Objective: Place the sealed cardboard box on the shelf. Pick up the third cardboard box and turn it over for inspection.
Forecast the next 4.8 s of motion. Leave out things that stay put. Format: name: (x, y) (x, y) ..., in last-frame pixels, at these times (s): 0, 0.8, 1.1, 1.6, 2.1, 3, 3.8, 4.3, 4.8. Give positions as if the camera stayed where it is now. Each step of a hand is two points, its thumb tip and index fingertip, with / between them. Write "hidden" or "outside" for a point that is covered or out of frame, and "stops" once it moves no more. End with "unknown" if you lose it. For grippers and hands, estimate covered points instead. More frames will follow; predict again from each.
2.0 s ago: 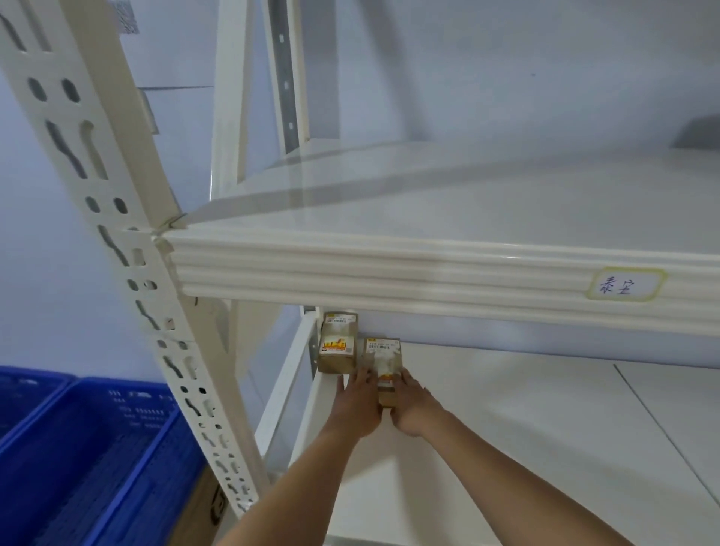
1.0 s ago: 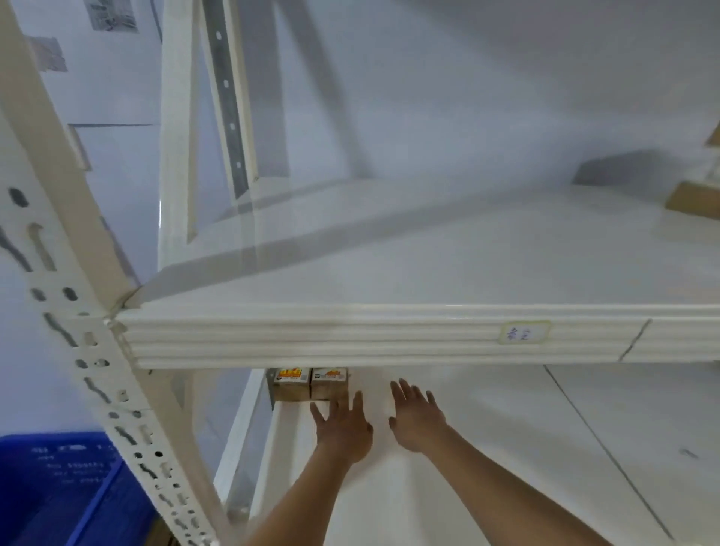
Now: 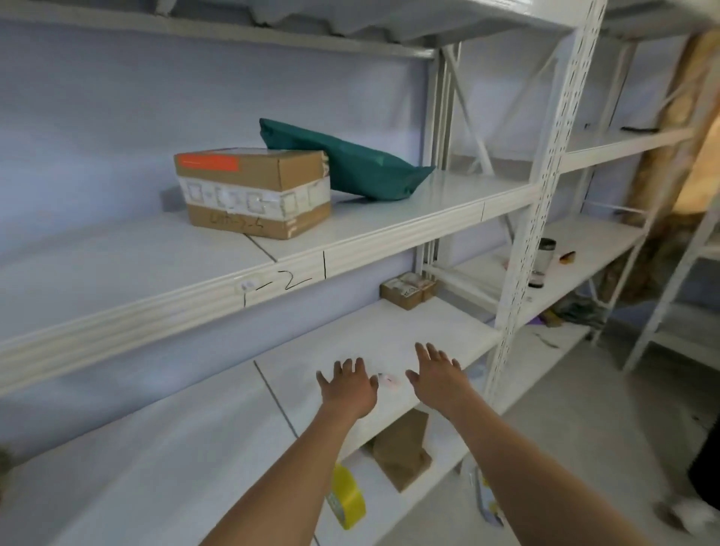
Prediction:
small taped cardboard box with marked label: (401, 293) (401, 293) (401, 293) (401, 293) (398, 291) (377, 324) (360, 335) (368, 326) (375, 331)
left hand: (371, 374)/(357, 357) (404, 304)/(389, 299) (402, 296)/(385, 293) (401, 297)/(385, 294) (392, 315)/(377, 312) (389, 322)/(388, 335) (360, 313)/(363, 330) (370, 306)/(371, 318) (374, 312)/(377, 323)
right hand: (408, 368)/(419, 341) (418, 302)/(420, 287) (414, 291)/(413, 277) (406, 293)/(403, 280) (397, 304)/(395, 285) (392, 345)/(385, 316) (368, 323)/(362, 331) (377, 319)/(369, 325) (383, 323)/(376, 329)

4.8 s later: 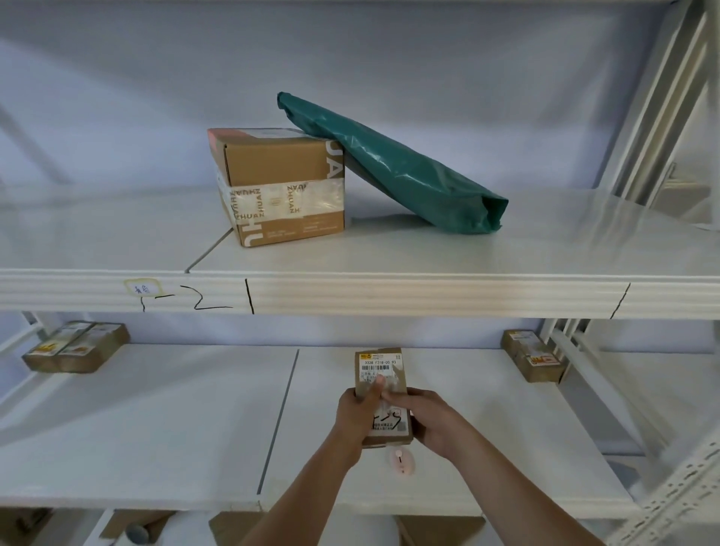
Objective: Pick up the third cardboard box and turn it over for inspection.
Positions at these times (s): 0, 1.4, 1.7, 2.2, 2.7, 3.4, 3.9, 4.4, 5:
small taped cardboard box with marked label: (382, 396) (390, 408) (383, 410) (380, 421) (378, 419) (399, 410) (372, 411) (370, 430) (366, 454)
left hand: (380, 374)/(385, 389) (377, 383)/(380, 400) (374, 384)/(373, 407) (362, 388)/(380, 406) (370, 367)/(372, 393) (385, 392)/(387, 405) (369, 407)/(367, 401) (372, 436)/(369, 436) (366, 457)/(363, 469)
right hand: (378, 395)/(378, 395) (397, 387)/(398, 404) (393, 386)/(391, 406) (403, 390)/(392, 410) (390, 376)/(383, 396) (417, 369)/(409, 394) (374, 418)/(377, 426) (373, 439)/(373, 448) (364, 456)/(375, 460)

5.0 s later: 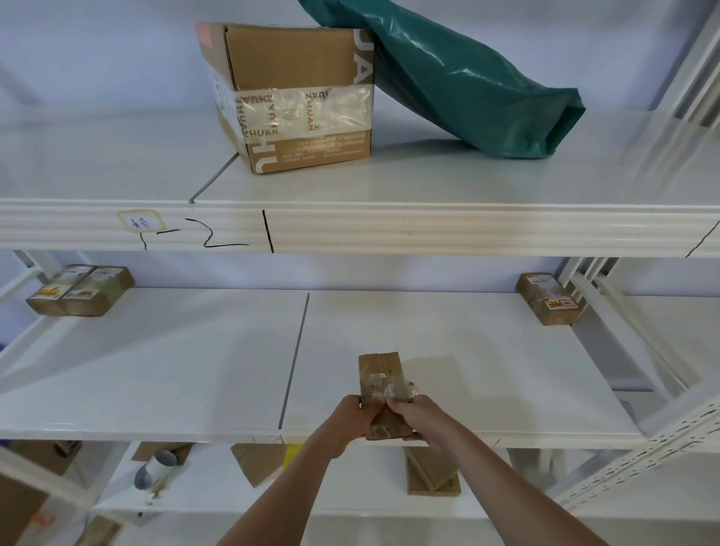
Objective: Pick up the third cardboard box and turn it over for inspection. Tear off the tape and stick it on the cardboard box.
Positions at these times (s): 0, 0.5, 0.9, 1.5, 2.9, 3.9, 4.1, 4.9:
yellow tape roll: (292, 454) (292, 454) (292, 454) (292, 454) (277, 487) (254, 467) (233, 456) (324, 388)
small pink box cutter: (412, 388) (412, 388) (410, 388) (408, 388) (443, 403) stops
left hand: (386, 397)/(382, 407) (365, 402)/(367, 402) (365, 390)/(357, 388) (278, 432)/(277, 441) (301, 442)/(298, 457) (287, 422)/(285, 435) (291, 413)/(284, 419) (336, 366)/(327, 380)
right hand: (384, 396)/(393, 399) (388, 403)/(395, 397) (387, 392)/(408, 384) (412, 392)/(420, 382) (320, 404)/(319, 410) (277, 413)/(286, 413) (288, 411)/(295, 417) (363, 358)/(375, 359)

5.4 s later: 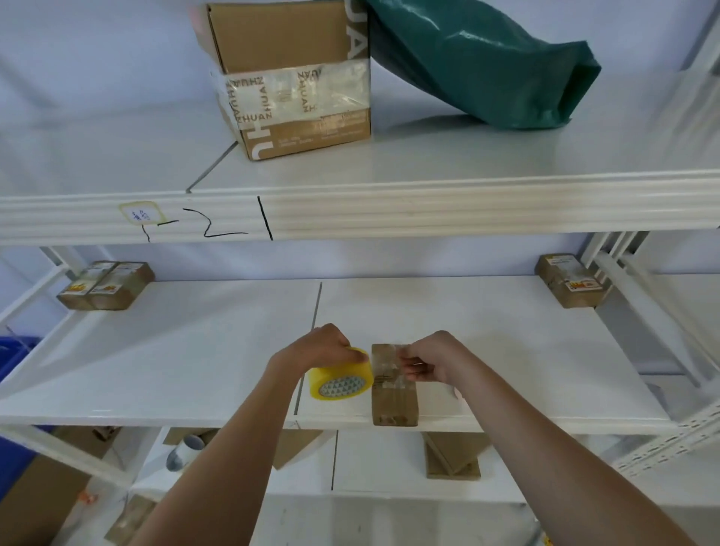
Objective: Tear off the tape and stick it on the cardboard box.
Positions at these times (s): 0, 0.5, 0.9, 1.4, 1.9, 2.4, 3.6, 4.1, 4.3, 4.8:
yellow tape roll: (341, 378) (328, 376) (332, 374) (338, 369) (318, 377) (331, 390) (338, 389) stops
left hand: (365, 354)/(344, 364) (365, 352)/(331, 351) (368, 352)/(336, 351) (362, 341)/(343, 349) (362, 358)/(326, 353) (371, 373)/(337, 363) (375, 375)/(344, 364) stops
right hand: (397, 357)/(401, 361) (403, 345)/(409, 355) (412, 348)/(415, 355) (423, 341)/(426, 350) (428, 349)/(429, 357) (433, 372)/(437, 382) (419, 384)/(427, 397) (420, 367)/(425, 378) (409, 375)/(416, 381) (419, 359)/(425, 379)

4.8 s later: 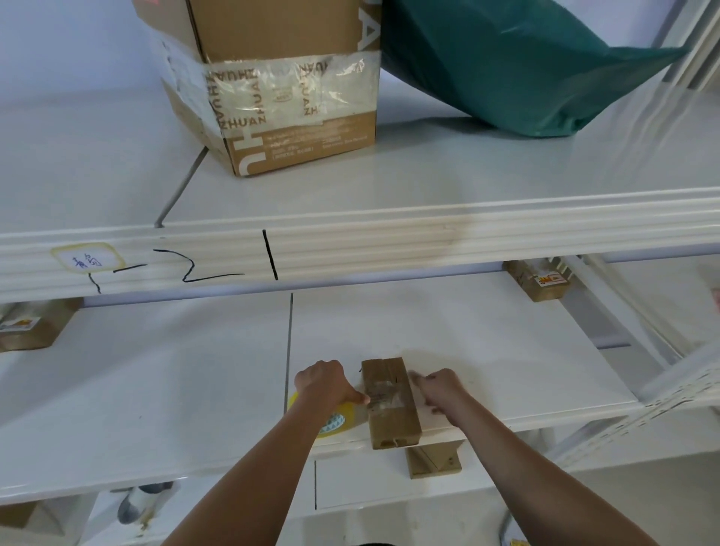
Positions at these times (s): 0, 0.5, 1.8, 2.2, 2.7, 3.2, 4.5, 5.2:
yellow tape roll: (328, 415) (330, 416) (317, 416) (311, 414) stops
small pink box cutter: (454, 384) (450, 375) (386, 374) (387, 374) (377, 372) (355, 397) (352, 406) (380, 388)
left hand: (370, 396)/(334, 387) (368, 397)/(332, 387) (351, 396)/(323, 391) (349, 395)/(317, 388) (334, 387)/(314, 396) (334, 386)/(312, 396) (335, 386)/(316, 392) (343, 398)/(336, 395)
right hand: (411, 372)/(420, 392) (444, 381)/(455, 381) (394, 373)/(390, 371) (396, 373)/(391, 373) (376, 366)/(380, 368) (352, 388)/(357, 399) (355, 403)/(359, 407) (386, 383)/(380, 383)

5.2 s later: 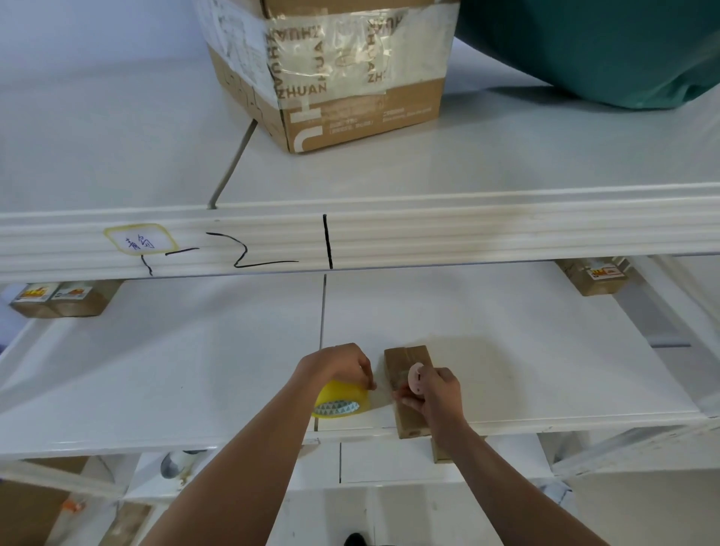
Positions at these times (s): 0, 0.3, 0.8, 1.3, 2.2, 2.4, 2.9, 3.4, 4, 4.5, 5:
small taped cardboard box with marked label: (411, 391) (411, 391) (411, 391) (411, 391) (414, 389) (414, 388) (413, 389) (412, 391) (427, 391) (426, 394) (420, 396)
yellow tape roll: (340, 399) (339, 414) (316, 418) (341, 396) (344, 401) (345, 401) (347, 403) (346, 405) (345, 410) stops
small pink box cutter: (416, 378) (416, 378) (418, 364) (474, 374) (475, 383) stops
left hand: (377, 385)/(369, 381) (379, 391)/(370, 388) (346, 381)/(343, 382) (354, 353)/(352, 358) (358, 354)/(354, 360) (361, 356)/(358, 361) (363, 360)/(361, 364) (364, 359)/(362, 364) (359, 366)/(358, 371) stops
right hand: (422, 374)/(416, 373) (423, 372)/(417, 373) (415, 367)/(413, 368) (472, 373)/(478, 388) (389, 389)/(427, 353) (380, 384)/(427, 352) (391, 382)/(423, 346) (385, 391)/(424, 346) (396, 378)/(437, 351) (411, 368)/(439, 345) (413, 371)/(443, 358)

